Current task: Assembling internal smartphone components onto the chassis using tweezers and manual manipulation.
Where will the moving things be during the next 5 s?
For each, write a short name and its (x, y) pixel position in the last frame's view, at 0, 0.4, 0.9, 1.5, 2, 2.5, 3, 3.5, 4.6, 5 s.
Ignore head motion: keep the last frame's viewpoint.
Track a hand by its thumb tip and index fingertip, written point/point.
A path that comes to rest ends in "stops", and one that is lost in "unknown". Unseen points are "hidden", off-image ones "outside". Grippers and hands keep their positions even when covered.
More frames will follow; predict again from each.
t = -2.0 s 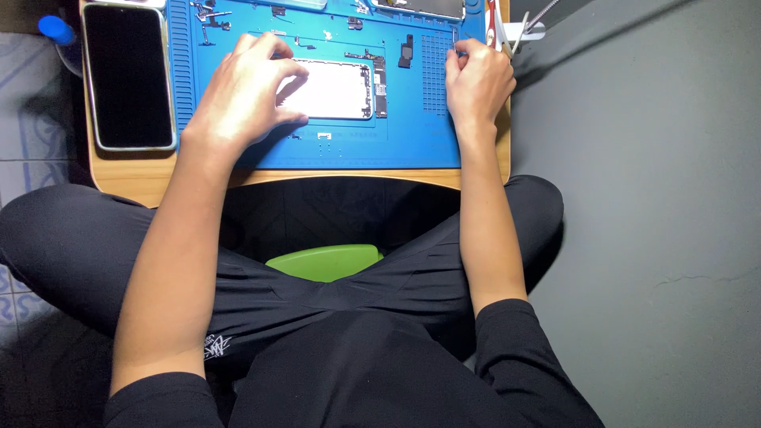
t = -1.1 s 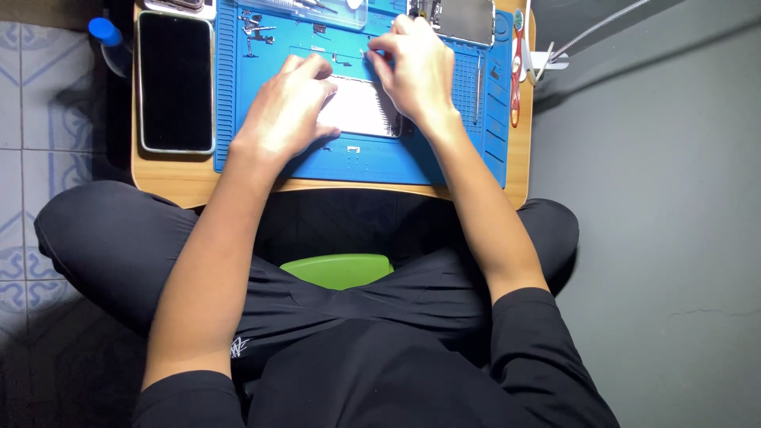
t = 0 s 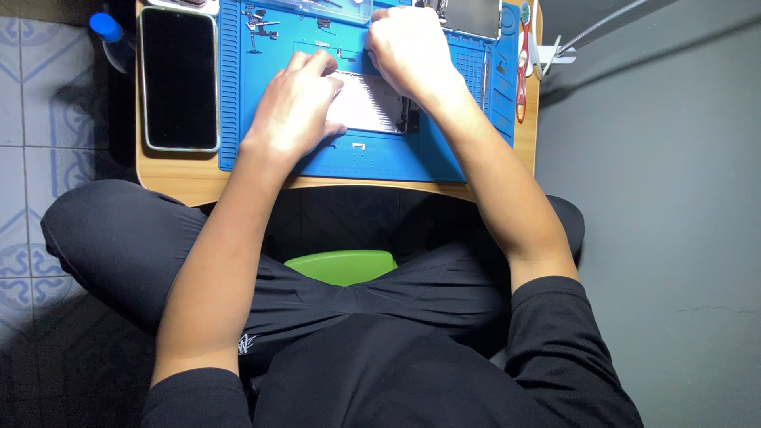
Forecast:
blue precision screwdriver: hidden hidden hidden hidden hidden hidden hidden (389, 43) (364, 49) (366, 49)
right hand: (372, 40)/(384, 48) (375, 43)/(375, 47) (372, 41)/(370, 44) (370, 44)/(369, 43) outside/(395, 5) unknown

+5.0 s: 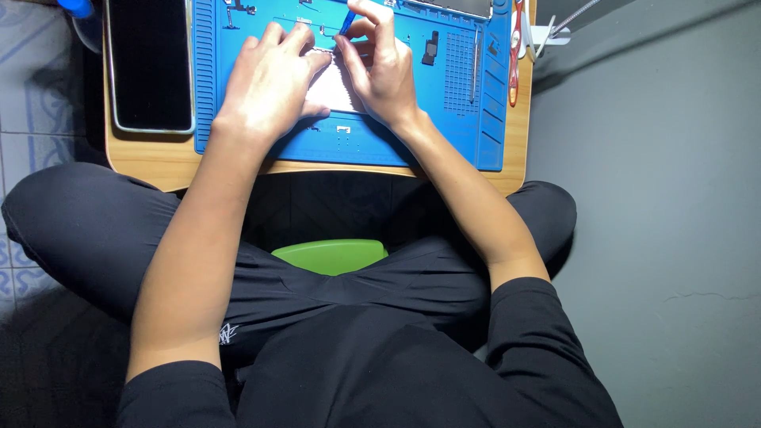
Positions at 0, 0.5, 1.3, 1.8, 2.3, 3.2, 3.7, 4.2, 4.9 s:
right hand: (338, 41)/(353, 7) (338, 45)/(348, 14) (338, 46)/(351, 19) (337, 47)/(351, 21) (333, 36)/(342, 26) (335, 39)/(341, 24) (338, 30)/(335, 9) stops

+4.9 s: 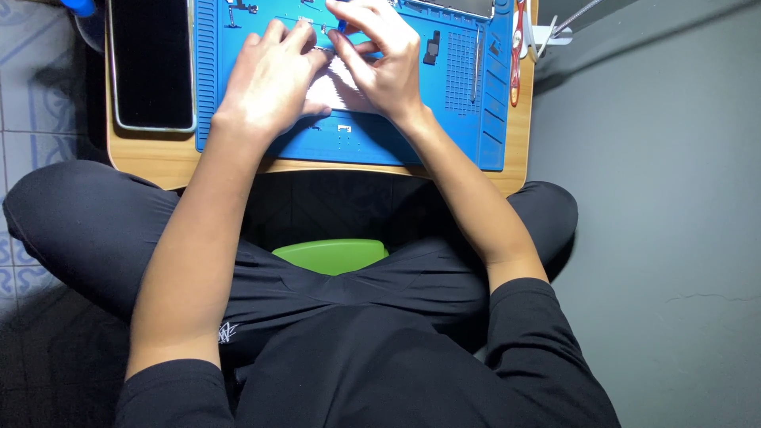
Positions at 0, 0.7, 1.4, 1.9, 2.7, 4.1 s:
blue precision screwdriver: (341, 26) (357, 15) (366, 15) (369, 13) (372, 9) hidden
left hand: (325, 106)/(320, 59) (326, 111)/(325, 58) (359, 80)/(339, 36) (360, 81)/(342, 37) (351, 33)/(344, 31) (326, 22)/(318, 21)
right hand: (337, 32)/(331, 4) (361, 12)/outside (368, 16)/outside (373, 11)/outside (383, 3)/outside outside

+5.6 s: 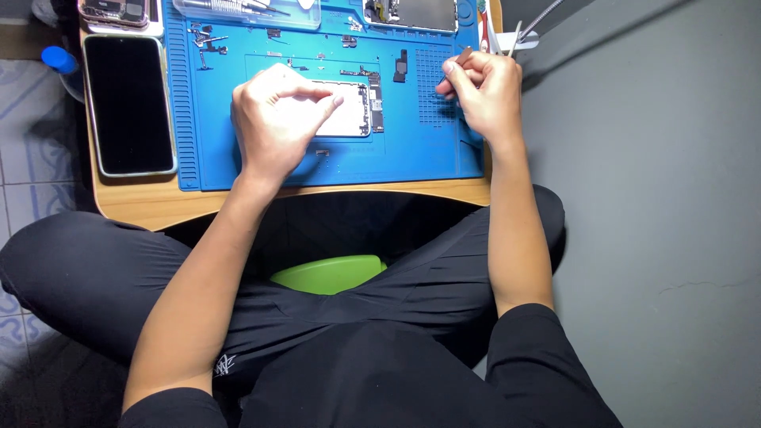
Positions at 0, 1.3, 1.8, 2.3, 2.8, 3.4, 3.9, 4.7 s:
metal tweezers: (466, 57) (396, 83) (395, 85) (391, 85) (355, 59) (346, 59) (454, 54) hidden
left hand: (341, 94)/(329, 93) (355, 105)/(338, 108) (354, 105)/(337, 112) (352, 99)/(334, 103) (292, 90)/(292, 95) (317, 116)/(296, 96) (319, 127)/(300, 87) (322, 128)/(310, 88)
right hand: (445, 61)/(442, 79) (374, 91)/(368, 92) (372, 92)/(366, 93) (367, 91)/(363, 93) (335, 60)/(334, 61) (329, 60)/(326, 60) (444, 38)/(439, 34) (453, 62)/(457, 44)

